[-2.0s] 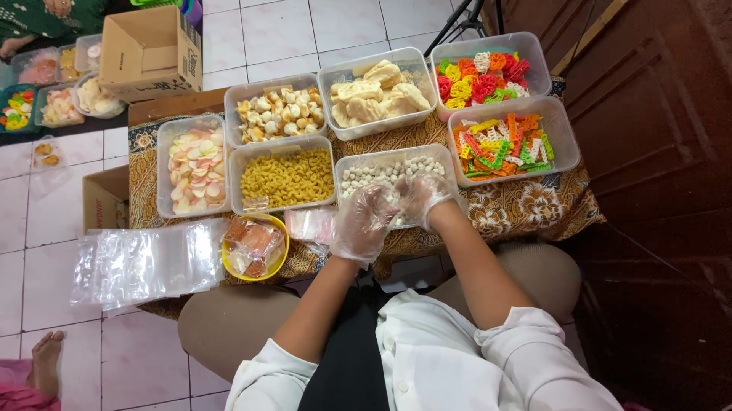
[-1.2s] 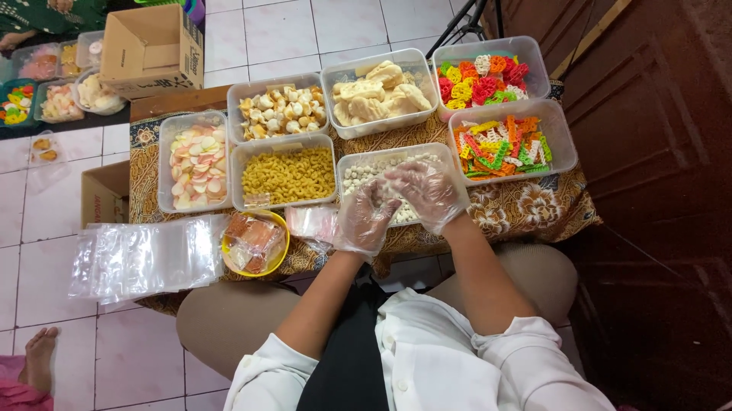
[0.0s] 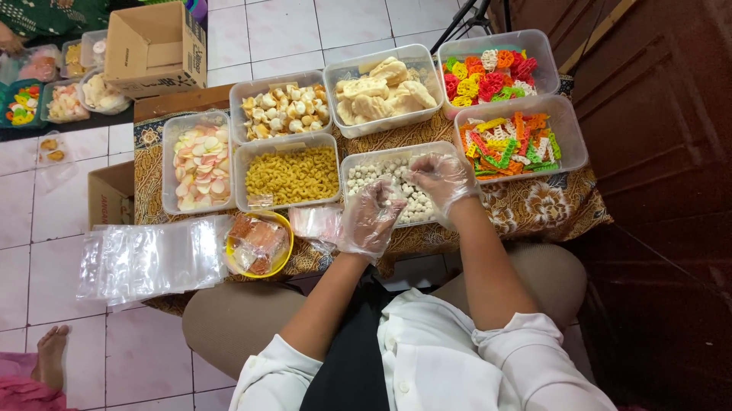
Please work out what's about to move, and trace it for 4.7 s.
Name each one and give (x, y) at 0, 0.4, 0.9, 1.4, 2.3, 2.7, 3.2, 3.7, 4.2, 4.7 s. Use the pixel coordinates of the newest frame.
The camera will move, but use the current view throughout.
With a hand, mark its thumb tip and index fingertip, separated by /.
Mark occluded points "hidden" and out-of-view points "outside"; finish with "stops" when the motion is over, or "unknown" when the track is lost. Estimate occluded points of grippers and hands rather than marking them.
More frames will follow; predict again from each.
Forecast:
small clear bag of white round snacks: (390, 201) (389, 198) (395, 216) (401, 234) (399, 250) (395, 253) (396, 246) stops
left hand: (406, 205)/(389, 185) (408, 201)/(392, 193) (415, 218)/(407, 211) (391, 222)/(400, 216) (391, 232)/(397, 225) (388, 232)/(396, 217) (404, 240)/(395, 229) (396, 237)/(391, 228) (397, 226)/(388, 224) (396, 237)/(389, 233)
right hand: (407, 179)/(410, 172) (395, 173)/(408, 170) (405, 203)/(403, 198) (402, 214)/(402, 204) (399, 242)/(396, 239) (400, 237)/(397, 235) (393, 230)/(399, 225) (399, 226)/(400, 221) (396, 231)/(397, 222) (393, 233)/(394, 226)

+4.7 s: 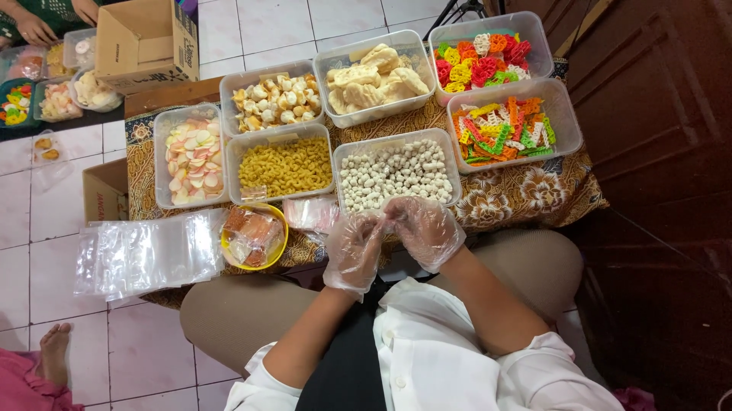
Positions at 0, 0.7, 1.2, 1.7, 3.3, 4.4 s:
small clear bag of white round snacks: (388, 228) (394, 232) (450, 219) (451, 189) (441, 190) (441, 190)
small clear plastic bag: hidden hidden hidden hidden (325, 244) (359, 258)
left hand: (387, 224)/(381, 221) (379, 224)/(375, 217) (394, 198)/(376, 180) (321, 197)/(304, 177) (325, 290)/(311, 220) (349, 268)/(350, 258)
right hand: (385, 220)/(386, 213) (404, 225)/(399, 214) (466, 207)/(462, 199) (468, 188)/(481, 190) (352, 222)/(354, 229) (369, 253)/(383, 243)

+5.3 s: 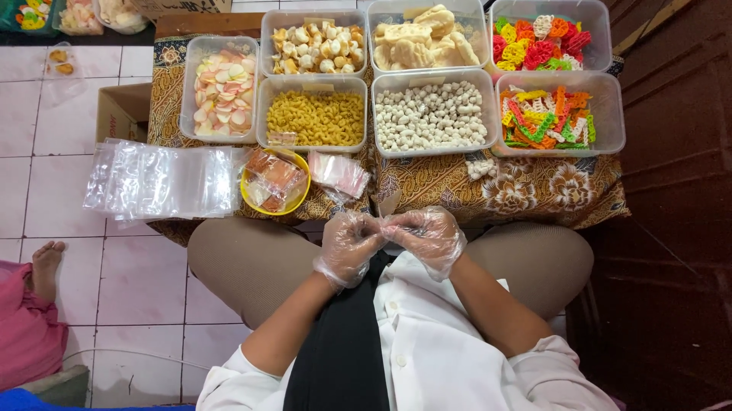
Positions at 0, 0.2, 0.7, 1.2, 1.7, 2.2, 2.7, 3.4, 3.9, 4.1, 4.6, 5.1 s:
small clear plastic bag: (388, 211) (394, 217) (390, 233) (394, 226) (401, 238) (388, 236) (359, 223) (341, 213) (323, 195) (323, 194) stops
left hand: (392, 229)/(382, 233) (395, 236)/(384, 239) (388, 228)/(383, 240) (400, 236)/(387, 226) (404, 252)/(412, 215) (392, 249)/(400, 236) (358, 238)/(374, 220) (340, 225)/(347, 200) (332, 193)/(337, 177) (333, 195)/(335, 177) (340, 197)/(333, 176) (337, 197)/(327, 175)
right hand: (385, 235)/(385, 227) (390, 234)/(392, 227) (396, 221)/(399, 226) (403, 212)/(406, 213) (410, 247)/(404, 240) (396, 229)/(392, 217) (359, 230)/(353, 228) (336, 244)/(350, 236) (318, 129)/(303, 115) (300, 116)/(273, 112) (350, 124)/(345, 118) (338, 136)/(354, 128)

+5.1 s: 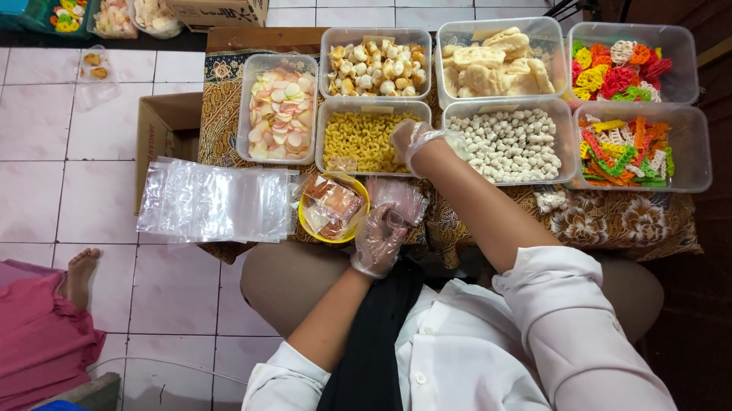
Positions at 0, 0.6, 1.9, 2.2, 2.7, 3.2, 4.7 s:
right hand: (395, 159)/(411, 150) (396, 166)/(396, 162) (391, 159)/(392, 159) (394, 180)/(387, 182) (393, 193)/(393, 194) (402, 165)/(403, 164) (387, 176)/(389, 178)

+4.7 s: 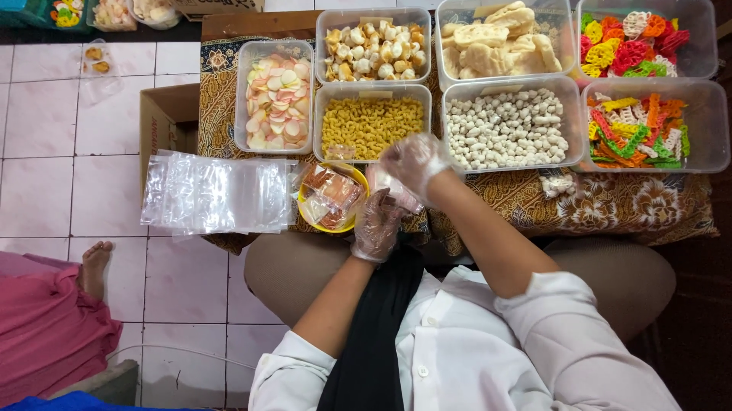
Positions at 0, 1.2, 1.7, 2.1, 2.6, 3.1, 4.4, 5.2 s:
right hand: (385, 162)/(387, 164) (386, 141)/(387, 151) (405, 184)/(396, 184) (390, 187)/(388, 189) (392, 153)/(393, 150) (383, 193)/(387, 192) (394, 199)/(393, 194) (383, 146)/(381, 145)

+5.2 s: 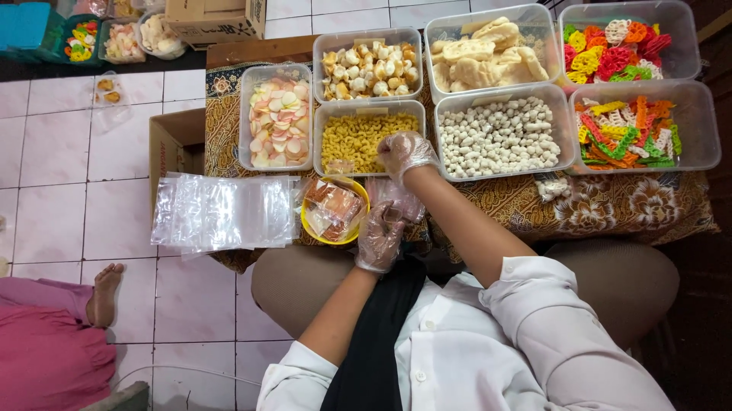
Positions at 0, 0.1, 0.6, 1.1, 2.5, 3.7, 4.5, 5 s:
right hand: (380, 158)/(379, 157) (381, 159)/(381, 157) (386, 206)/(385, 204) (388, 171)/(391, 163) (376, 162)/(372, 157) (376, 167)/(373, 161) (388, 168)/(384, 157) (380, 164)/(376, 160)

